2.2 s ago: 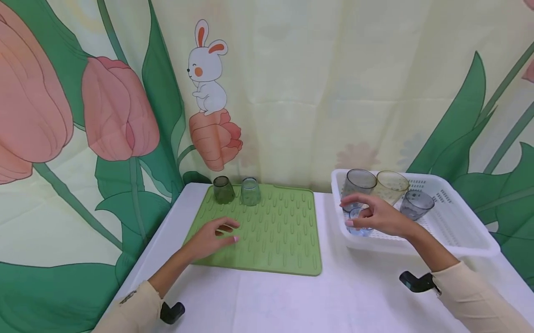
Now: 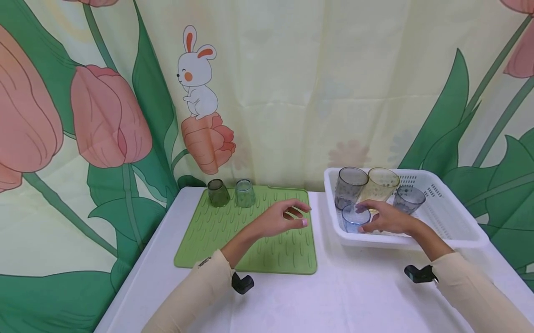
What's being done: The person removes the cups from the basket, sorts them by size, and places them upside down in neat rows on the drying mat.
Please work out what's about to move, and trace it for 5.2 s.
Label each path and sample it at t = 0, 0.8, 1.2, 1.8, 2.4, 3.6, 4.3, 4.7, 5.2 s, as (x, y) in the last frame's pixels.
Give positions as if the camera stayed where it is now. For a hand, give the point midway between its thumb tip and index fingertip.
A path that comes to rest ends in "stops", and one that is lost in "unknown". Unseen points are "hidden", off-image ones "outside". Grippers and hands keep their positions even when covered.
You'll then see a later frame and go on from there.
small clear blue cup: (355, 219) (354, 206) (340, 216) (332, 222) (330, 222) (328, 227) (325, 223) (316, 219) (301, 210)
left hand: (312, 218) (324, 207) (331, 213) (332, 222) (330, 218) (319, 222) (312, 221) (305, 219) (283, 221)
right hand: (361, 219) (361, 207) (344, 218) (337, 225) (328, 231) (335, 231) (333, 225) (326, 215) (314, 206)

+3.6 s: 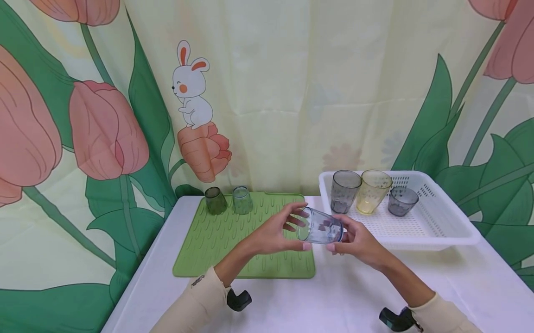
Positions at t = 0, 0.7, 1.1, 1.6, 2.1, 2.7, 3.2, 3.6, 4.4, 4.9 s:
small clear blue cup: (320, 227) (317, 223) (309, 220) (295, 212) (288, 204) (282, 197) (271, 191) (268, 195) (269, 200) (268, 200)
left hand: (314, 224) (308, 223) (300, 222) (279, 225) (256, 238) (222, 254) (208, 258) (202, 261) (193, 266) (192, 268)
right hand: (330, 233) (328, 227) (321, 217) (308, 208) (295, 202) (286, 193) (274, 187) (271, 191) (272, 196) (272, 196)

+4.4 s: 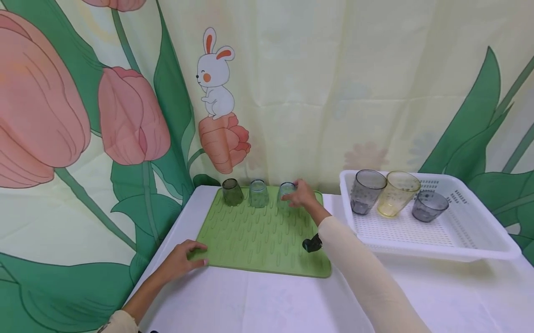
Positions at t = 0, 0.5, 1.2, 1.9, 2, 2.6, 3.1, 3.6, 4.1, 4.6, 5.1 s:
left hand: (209, 256) (208, 258) (207, 257) (208, 257) (208, 257) (209, 257) (217, 247) (230, 238) (251, 228) (268, 221) (277, 216)
right hand: (290, 193) (289, 192) (288, 192) (290, 188) (291, 187) (302, 193) (319, 208) (349, 223) (383, 220) (414, 199) (436, 191)

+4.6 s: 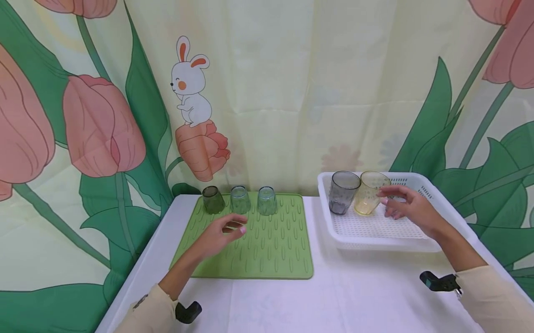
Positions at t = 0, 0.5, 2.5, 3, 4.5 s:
small smoky gray cup: (398, 202) (398, 202) (399, 207) (404, 207) (341, 231)
left hand: (249, 227) (259, 221) (280, 221) (289, 222) (321, 230)
right hand: (385, 197) (405, 188) (408, 205) (411, 204) (347, 230)

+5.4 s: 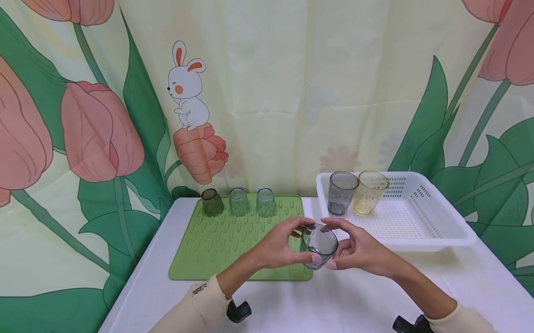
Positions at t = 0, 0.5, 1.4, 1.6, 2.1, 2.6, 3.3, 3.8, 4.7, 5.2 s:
small smoky gray cup: (319, 245) (324, 244) (322, 244) (321, 245) (315, 241) (300, 212) (290, 198) (287, 199) (290, 204) (290, 204)
left hand: (321, 241) (325, 238) (310, 240) (312, 243) (308, 245) (283, 239) (248, 247) (235, 247) (223, 252) (218, 254)
right hand: (328, 243) (315, 254) (330, 250) (330, 250) (325, 241) (310, 210) (296, 193) (292, 195) (295, 200) (294, 201)

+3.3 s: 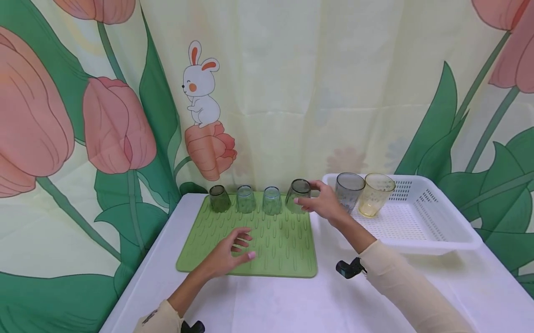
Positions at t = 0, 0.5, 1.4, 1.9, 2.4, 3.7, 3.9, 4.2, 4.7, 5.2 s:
left hand: (256, 242) (243, 242) (230, 247) (225, 249) (222, 252) (225, 250) (230, 247) (243, 240) (266, 229) (284, 220)
right hand: (304, 192) (299, 194) (301, 199) (300, 200) (301, 199) (303, 203) (302, 208) (298, 217) (311, 229) (341, 214)

